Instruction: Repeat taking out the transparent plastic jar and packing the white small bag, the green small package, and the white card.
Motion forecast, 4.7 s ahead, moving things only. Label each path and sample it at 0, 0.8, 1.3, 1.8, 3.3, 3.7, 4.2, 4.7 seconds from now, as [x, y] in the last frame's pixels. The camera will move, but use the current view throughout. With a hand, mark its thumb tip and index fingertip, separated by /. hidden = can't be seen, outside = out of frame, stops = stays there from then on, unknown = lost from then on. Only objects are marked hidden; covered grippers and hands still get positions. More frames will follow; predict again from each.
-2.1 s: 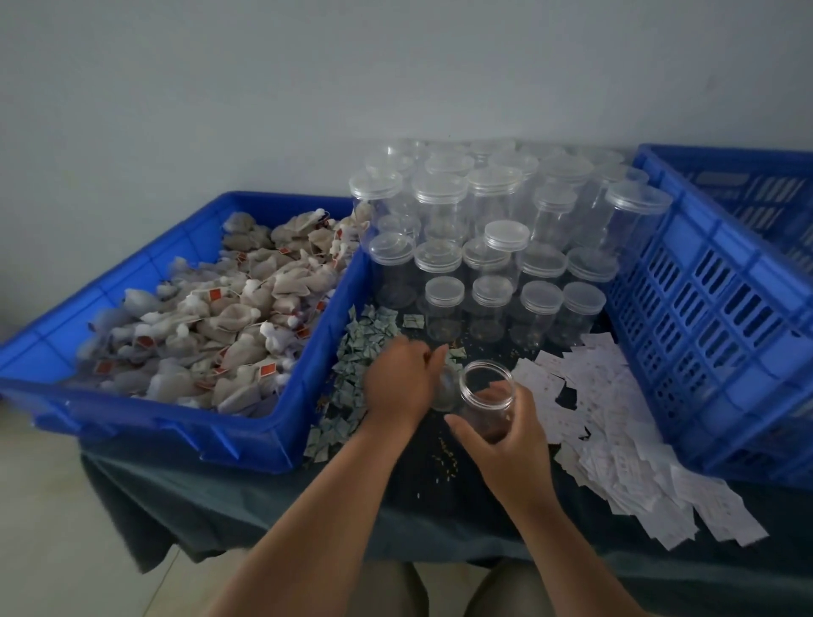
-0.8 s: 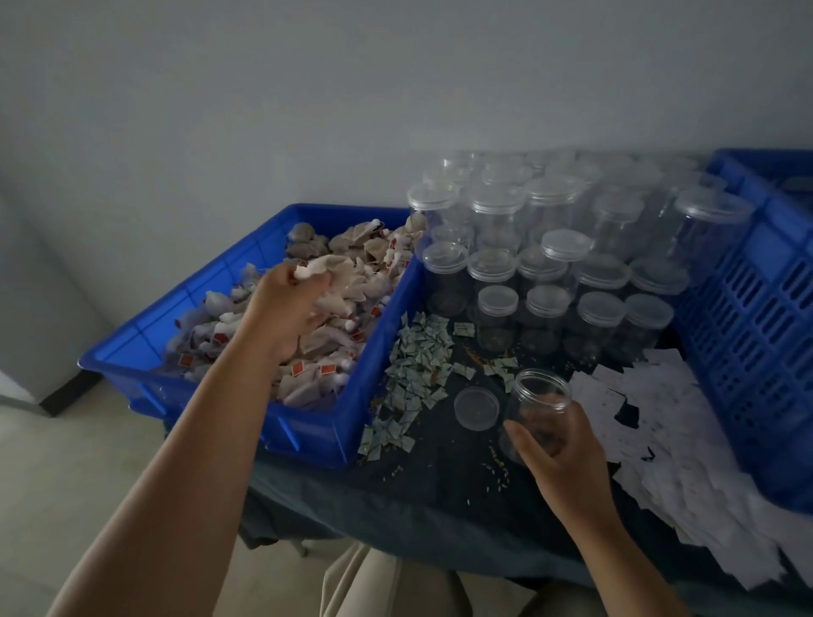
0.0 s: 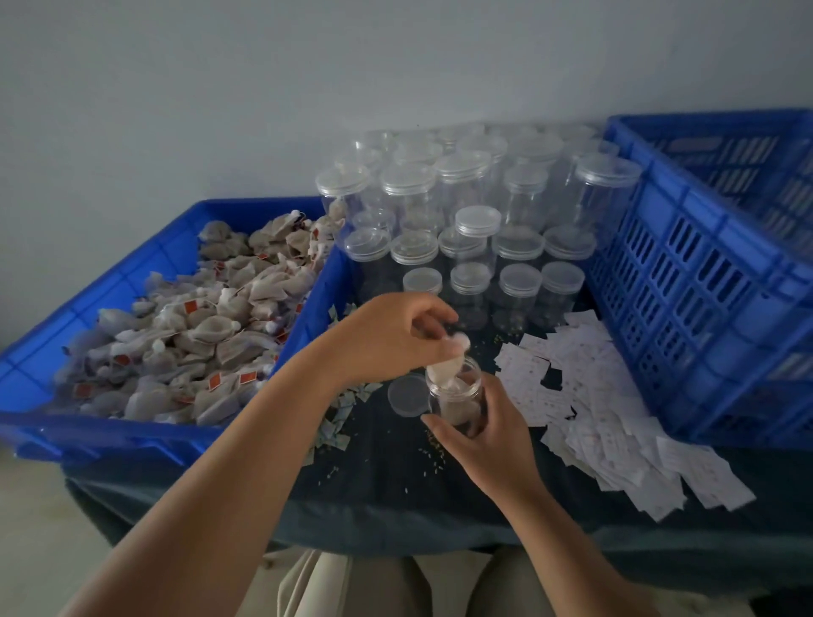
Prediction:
clear plastic jar: [456, 398] [453, 393] [447, 397] [460, 397] [463, 400] [544, 404] [530, 409] [520, 410]
small white cloth bag: [448, 375] [453, 398] [448, 401] [466, 415] [466, 421] [539, 428] [532, 433] [522, 433]
small white cloth bag: hidden [257, 351] [354, 304] [458, 387] [463, 395] [546, 400] [530, 405] [520, 405]
small green packet: hidden hidden hidden hidden [446, 376] [550, 392] [536, 395] [524, 396]
left hand: [461, 342]/[460, 322] [250, 364]/[250, 370] [361, 284]/[354, 266] [463, 385]/[461, 410] [458, 381]/[440, 355] [495, 370]/[507, 365] [505, 392]/[508, 388] [504, 359]/[506, 341]
right hand: [426, 420]/[456, 383] [425, 423]/[452, 394] [421, 428]/[446, 390] [426, 418]/[453, 390] [429, 424]/[458, 374] [516, 417]/[539, 398] [502, 422]/[525, 399] [493, 426]/[520, 403]

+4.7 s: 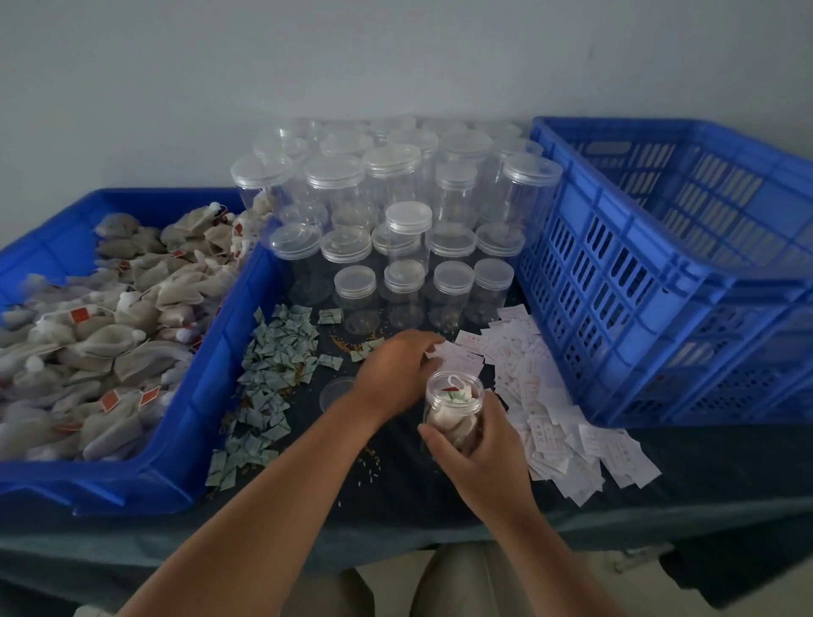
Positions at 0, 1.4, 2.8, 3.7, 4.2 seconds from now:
clear plastic jar: [452, 411] [455, 409] [444, 416] [453, 424] [452, 434]
clear round jar lid: [337, 396] [337, 396] [353, 397] [448, 404] [438, 400]
small white cloth bag: [452, 406] [453, 406] [442, 418] hidden hidden
small white printed card: [445, 355] [440, 320] [447, 403] hidden hidden
left hand: [439, 358]/[440, 340] [437, 320]/[429, 329] [375, 409]/[343, 365] [504, 451]/[468, 395] [484, 413]/[457, 364]
right hand: [426, 429]/[453, 403] [426, 425]/[457, 406] [414, 439]/[446, 411] [431, 441]/[436, 420] [415, 452]/[429, 422]

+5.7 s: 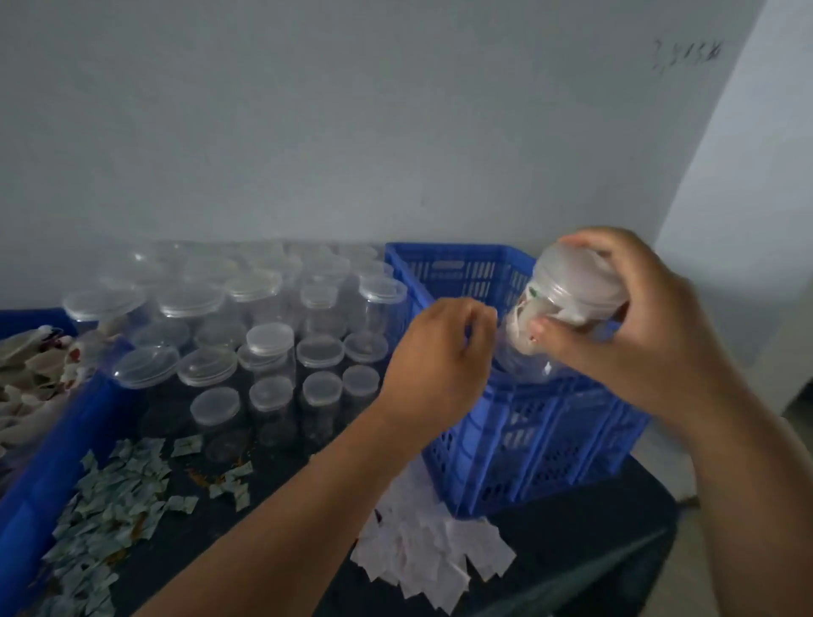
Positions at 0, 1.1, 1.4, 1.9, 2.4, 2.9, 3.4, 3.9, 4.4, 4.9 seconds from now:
clear plastic jar: [273, 363] [273, 363] [273, 363] [273, 363] [273, 363] [273, 363] [265, 403] [240, 547] [204, 569] [249, 522]
clear round jar lid: [269, 338] [269, 338] [269, 338] [269, 338] [269, 338] [269, 338] [263, 374] [225, 519] [176, 571] [187, 558]
left hand: [480, 311]/[473, 347] [509, 357]/[484, 388] [508, 357]/[483, 388] [508, 356]/[483, 386] [475, 353]/[488, 350] [267, 459]/[264, 479] [232, 470]/[207, 413] [264, 542]/[235, 488] [169, 515]/[167, 593] [182, 537]/[175, 516]
right hand: [536, 327]/[562, 250] [541, 384]/[553, 378] [543, 383]/[555, 382] [539, 379]/[549, 374] [445, 294]/[441, 292] [260, 372]/[319, 328] [230, 410]/[270, 375] [189, 571]/[223, 506] [206, 580]/[213, 528] [211, 550]/[257, 493]

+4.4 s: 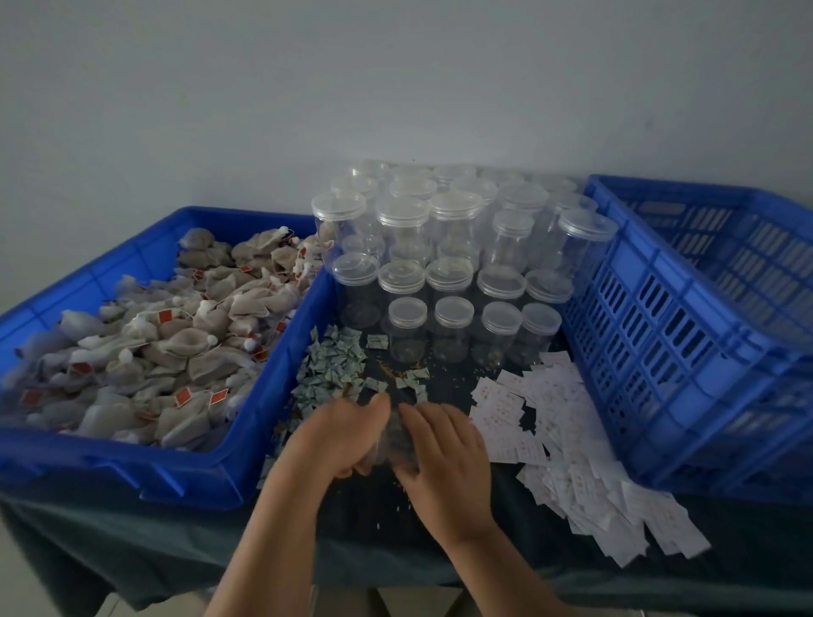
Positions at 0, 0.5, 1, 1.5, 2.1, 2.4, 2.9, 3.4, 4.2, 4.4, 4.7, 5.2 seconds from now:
clear plastic jar: [400, 439] [442, 414] [435, 417] [438, 416] [435, 418] [428, 422] [426, 428] [431, 425] [430, 426] [428, 424] [422, 436] [419, 428]
small white cloth bag: [187, 425] [187, 425] [188, 404] [189, 383] [166, 351] [281, 327] [417, 374] [430, 392] [434, 430] [428, 429] [423, 441] [419, 434]
small white cloth bag: hidden hidden hidden hidden hidden hidden [201, 421] [201, 421] [201, 421] [201, 421] [201, 421] [223, 406]
left hand: [379, 389]/[372, 446] [380, 410]/[374, 392] [249, 320]/[253, 306] [195, 382]/[201, 383] [157, 321]/[159, 337] [277, 299]/[289, 296] [402, 339]/[411, 345] [421, 367]/[421, 369] [430, 403]/[421, 397] [404, 403]/[397, 384] [450, 464]/[430, 430] [202, 419]/[237, 398]
right hand: [399, 448]/[411, 409] [413, 425]/[449, 392] [402, 432]/[432, 398] [403, 438]/[431, 410] [404, 438]/[432, 410] [398, 444]/[422, 407] [398, 439]/[425, 410] [404, 437]/[429, 408] [402, 440]/[425, 412] [401, 439]/[428, 407] [398, 447]/[413, 419] [391, 455]/[418, 413]

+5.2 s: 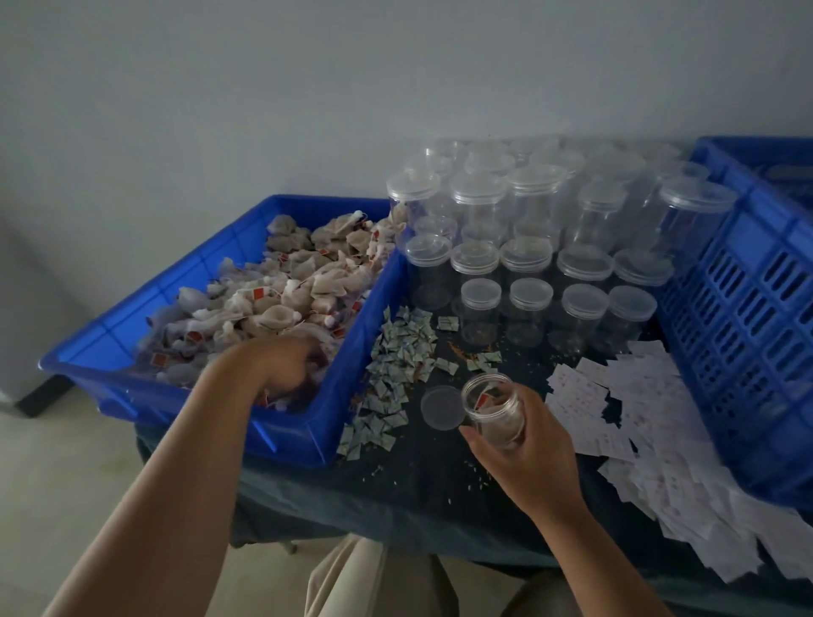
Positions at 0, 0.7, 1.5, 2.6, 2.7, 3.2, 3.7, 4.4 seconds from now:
clear plastic jar: [493, 410] [497, 407] [501, 409] [500, 415] [496, 409] [508, 403] [518, 396] [565, 434]
small white cloth bag: [494, 415] [499, 414] [503, 417] hidden hidden [512, 424] [521, 417] [567, 456]
small white cloth bag: [309, 375] [320, 342] [492, 356] [502, 416] [501, 402] [511, 401] [522, 394] [569, 437]
small green packet: hidden hidden hidden hidden hidden hidden [439, 361] [563, 421]
left hand: [290, 386]/[319, 369] [341, 330]/[299, 347] [494, 344]/[493, 333] [522, 427]/[526, 375] [517, 410]/[507, 366] [428, 359]/[436, 359] [452, 360]/[446, 359] [573, 420]/[539, 379]
right hand: [464, 433]/[492, 394] [468, 430]/[495, 396] [469, 425]/[500, 397] [473, 426]/[492, 394] [472, 426]/[496, 394] [476, 419]/[510, 387] [487, 405]/[517, 387] [527, 445]/[560, 407]

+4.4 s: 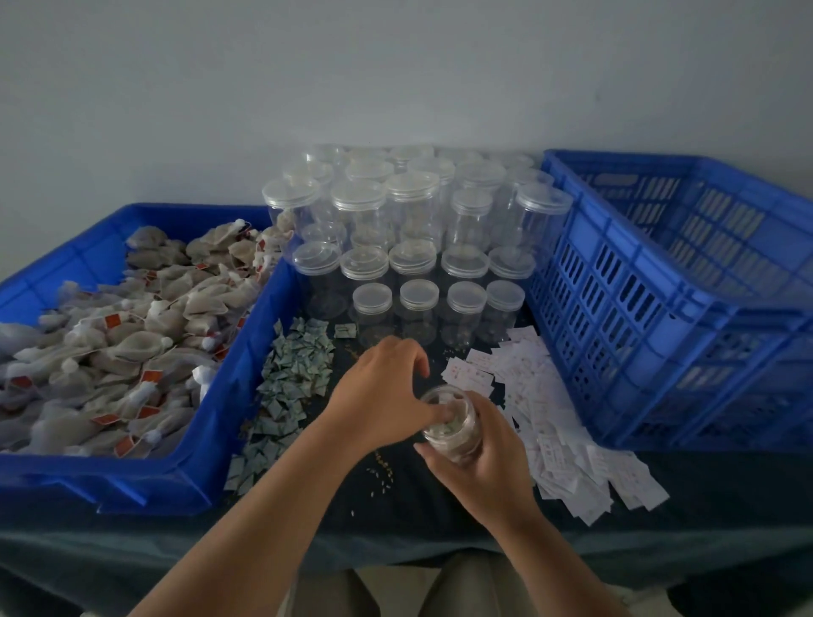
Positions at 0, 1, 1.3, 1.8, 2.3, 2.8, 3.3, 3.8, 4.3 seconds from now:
clear plastic jar: [452, 425] [507, 398] [501, 400] [486, 412] [479, 409] [426, 424] [434, 454] [445, 445] [442, 441]
clear round jar lid: [344, 418] [344, 418] [344, 418] [348, 417] [352, 416] [398, 382] [448, 414] [456, 401] [450, 408]
small white cloth bag: [456, 445] [506, 419] [501, 421] [487, 430] [480, 430] [431, 443] [425, 485] hidden hidden
small white cloth bag: [451, 429] [507, 400] [501, 399] [486, 413] [479, 410] [424, 426] hidden hidden hidden
small green packet: [450, 413] [509, 391] [504, 391] hidden hidden hidden hidden hidden hidden
small white printed card: hidden [463, 388] [456, 347] [478, 393] [479, 392] [425, 408] hidden hidden hidden
left hand: [458, 411]/[427, 377] [463, 397]/[457, 404] [446, 355]/[450, 350] [479, 387]/[479, 400] [367, 417]/[342, 398] [425, 381]/[415, 339] [500, 440]/[472, 421] [496, 404]/[480, 361] [489, 427]/[466, 365]
right hand: [420, 442]/[447, 400] [479, 402]/[502, 390] [473, 406]/[496, 394] [452, 412]/[483, 390] [449, 420]/[477, 392] [393, 441]/[417, 399] [414, 452]/[421, 426] [410, 452]/[418, 427] [402, 452]/[415, 402]

